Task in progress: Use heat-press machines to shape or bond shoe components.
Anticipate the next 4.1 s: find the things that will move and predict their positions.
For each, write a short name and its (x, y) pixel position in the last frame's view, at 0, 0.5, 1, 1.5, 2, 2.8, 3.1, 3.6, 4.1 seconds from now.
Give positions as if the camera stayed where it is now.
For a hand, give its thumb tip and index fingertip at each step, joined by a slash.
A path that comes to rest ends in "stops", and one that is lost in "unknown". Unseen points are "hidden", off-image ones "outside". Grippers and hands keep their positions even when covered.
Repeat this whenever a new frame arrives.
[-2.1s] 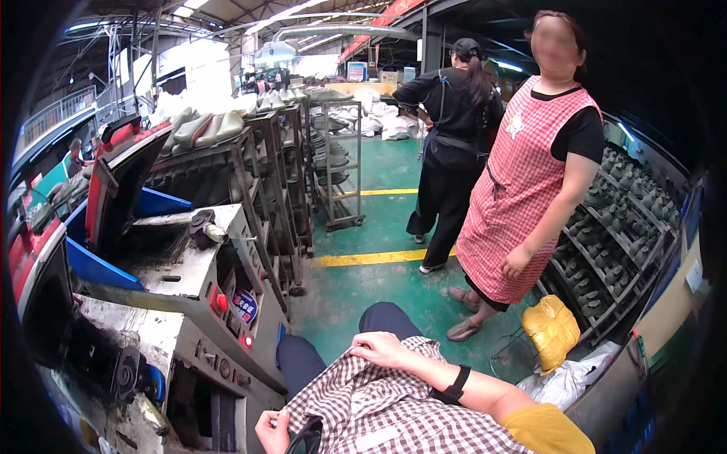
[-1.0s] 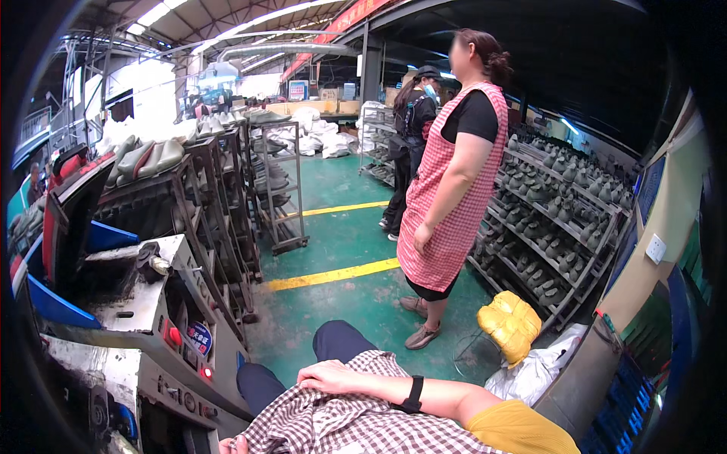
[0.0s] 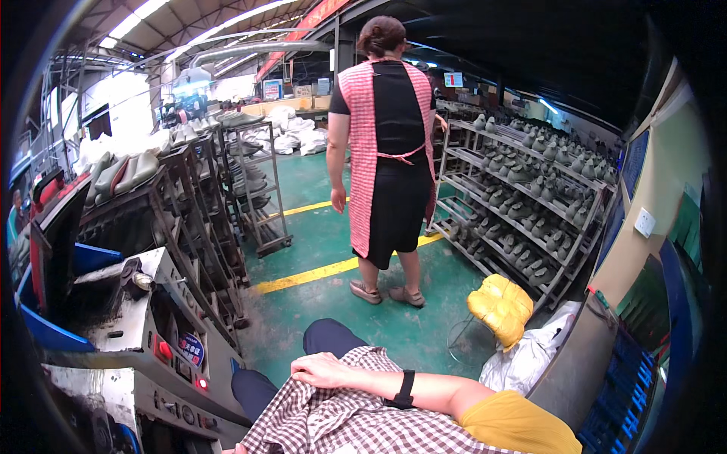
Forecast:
left hand: (238, 444)/(239, 449) (235, 444)/(237, 445) (239, 449)/(237, 442) (239, 440)/(236, 435) (240, 421)/(238, 421) (254, 443)/(243, 441) (259, 446)/(254, 445) (285, 453)/(282, 451) outside
right hand: (296, 376)/(297, 374) (291, 376)/(296, 373) (291, 375)/(298, 372) (290, 375)/(298, 371) (292, 380)/(297, 377) (310, 366)/(310, 363) (309, 352)/(308, 349) (326, 351)/(320, 344) (345, 371)/(335, 361)

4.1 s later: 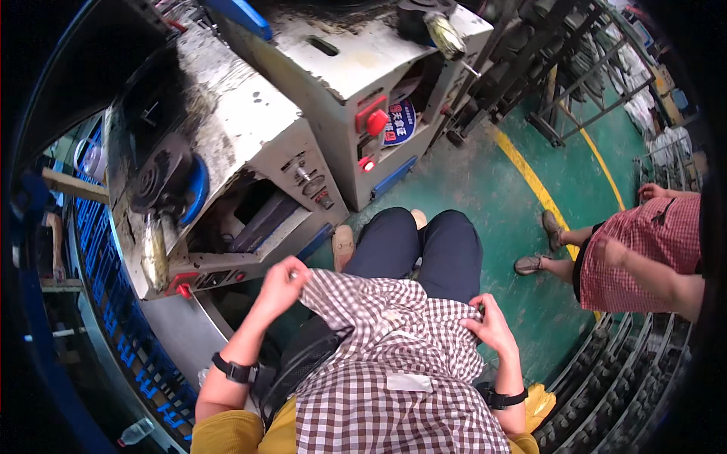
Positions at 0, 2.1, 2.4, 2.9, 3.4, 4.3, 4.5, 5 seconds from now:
left hand: (307, 276)/(304, 276) (298, 363)/(304, 344) (352, 353)/(354, 328) (296, 391)/(301, 380) (304, 376)/(316, 369) (307, 412)/(314, 404) (331, 419)/(339, 405) (336, 368)/(338, 351)
right hand: (463, 323)/(472, 305) (456, 450)/(445, 438) outside/(434, 439) (467, 416)/(461, 390) (460, 403)/(455, 378) (475, 368)/(459, 346) (479, 329)/(467, 321) (435, 262)/(429, 252)

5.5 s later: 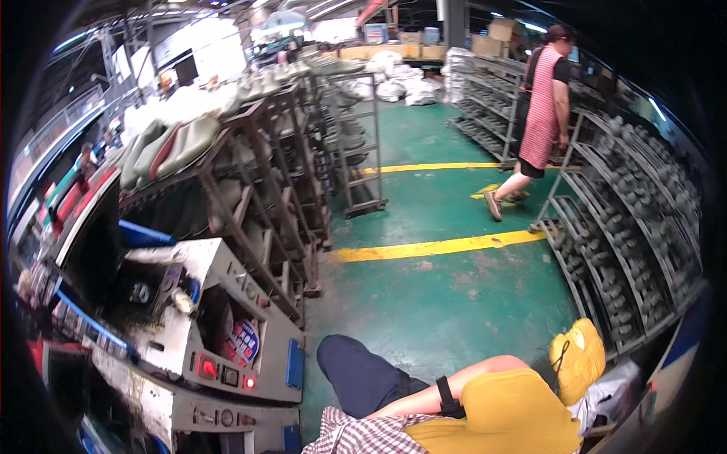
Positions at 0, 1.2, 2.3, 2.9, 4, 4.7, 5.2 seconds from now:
white work glove: outside outside outside hidden outside outside (208, 430)
right hand: (365, 376)/(374, 369) (272, 431)/(266, 428) outside unknown

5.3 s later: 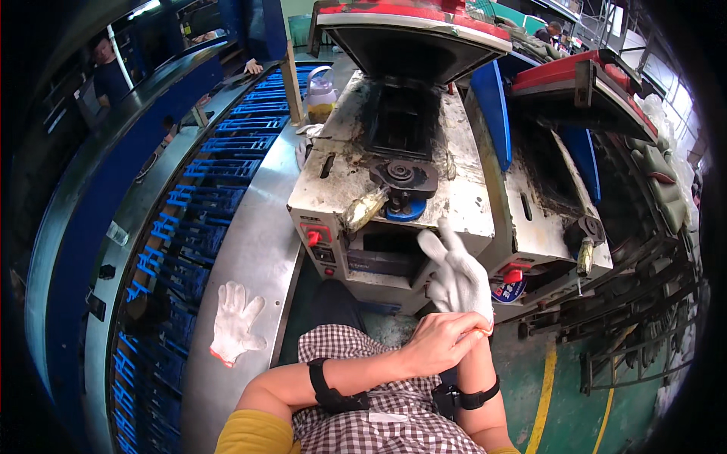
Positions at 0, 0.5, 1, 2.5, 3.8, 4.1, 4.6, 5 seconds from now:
white work glove: (462, 281) (484, 273) hidden hidden hidden hidden hidden hidden
white work glove: (235, 325) (235, 325) (232, 310) (308, 271) (240, 290) hidden hidden hidden
black shoe on a last: (148, 313) (148, 313) (148, 313) (148, 313) (148, 313) (150, 292) (146, 300) (225, 262)
left hand: (480, 335)/(483, 330) (479, 345)/(484, 340) (246, 332)/(241, 311) (297, 279)/(304, 275) (230, 256)/(246, 250) (151, 286)/(132, 272) (140, 294)/(138, 285) (188, 276)/(224, 241)
right hand: (455, 256)/(440, 229) (545, 246)/(509, 199) (519, 268)/(517, 257) (336, 316)/(330, 309) (303, 340)/(292, 338) (354, 315)/(351, 306) (407, 297)/(404, 292) (335, 300)/(326, 246)

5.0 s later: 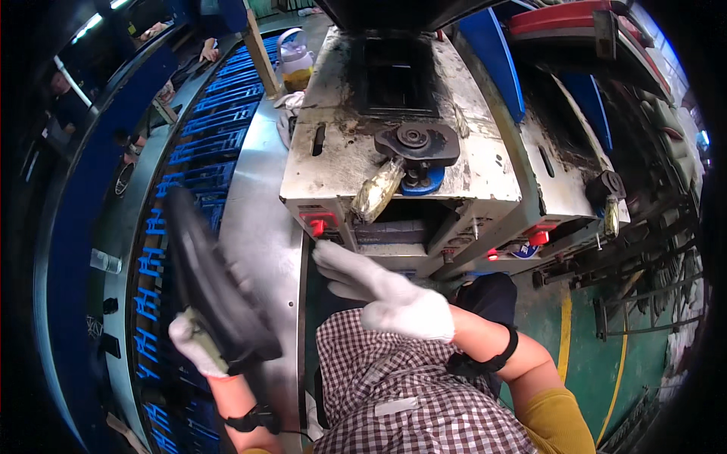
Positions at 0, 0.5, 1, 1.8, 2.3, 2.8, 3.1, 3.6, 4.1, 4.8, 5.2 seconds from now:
black shoe on a last: (218, 289) (400, 91) (390, 54) hidden hidden hidden hidden hidden hidden hidden hidden
black shoe on a last: hidden hidden hidden hidden hidden hidden hidden hidden hidden (162, 393) (198, 347)
red heat-press lid: (392, 11) (392, 11) outside (396, 72) (392, 72) (389, 72) (398, 71) (391, 76) stops
latch lever with tape-wrapped handle: (395, 168) (395, 168) (395, 168) (389, 172) (427, 169) (441, 164) stops
left hand: (183, 319)/(211, 263) outside outside (433, 86)/(409, 90) (432, 96)/(411, 97) (432, 97)/(414, 93) (448, 105)/(442, 79) (423, 312)/(431, 294) (433, 309)/(434, 292) (161, 379)/(150, 374) (179, 379)/(182, 341)
right hand: (357, 320)/(330, 246) (432, 62)/(411, 71) (364, 77)/(391, 58) (376, 212)/(344, 201) (468, 184)/(448, 190) (492, 203)/(468, 200) (432, 235)/(419, 237) (400, 305)/(400, 295) (384, 297)/(373, 277) (411, 298)/(409, 278) (364, 326)/(346, 293)

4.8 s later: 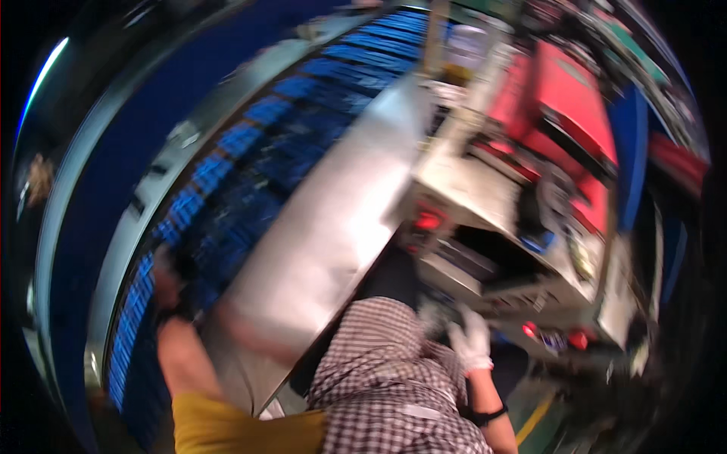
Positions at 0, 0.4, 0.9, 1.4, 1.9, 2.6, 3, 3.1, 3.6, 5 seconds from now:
black shoe on a last: (176, 278) (235, 249) (638, 314) (656, 246) (659, 250) hidden hidden hidden hidden hidden
red heat-press lid: (676, 165) (676, 165) (676, 165) hidden hidden (657, 240) (660, 241) (662, 230) (660, 237) (660, 237)
left hand: (176, 259)/(168, 248) (206, 276)/(231, 242) (637, 333)/(635, 218) unknown
right hand: (452, 326)/(461, 308) (417, 330)/(418, 292) (642, 369)/(646, 305) (657, 241)/(665, 227) (658, 262)/(661, 248) (624, 361)/(633, 351) (665, 341)/(674, 333) (667, 312)/(677, 301) (661, 299)/(665, 292) (662, 298)/(666, 292)

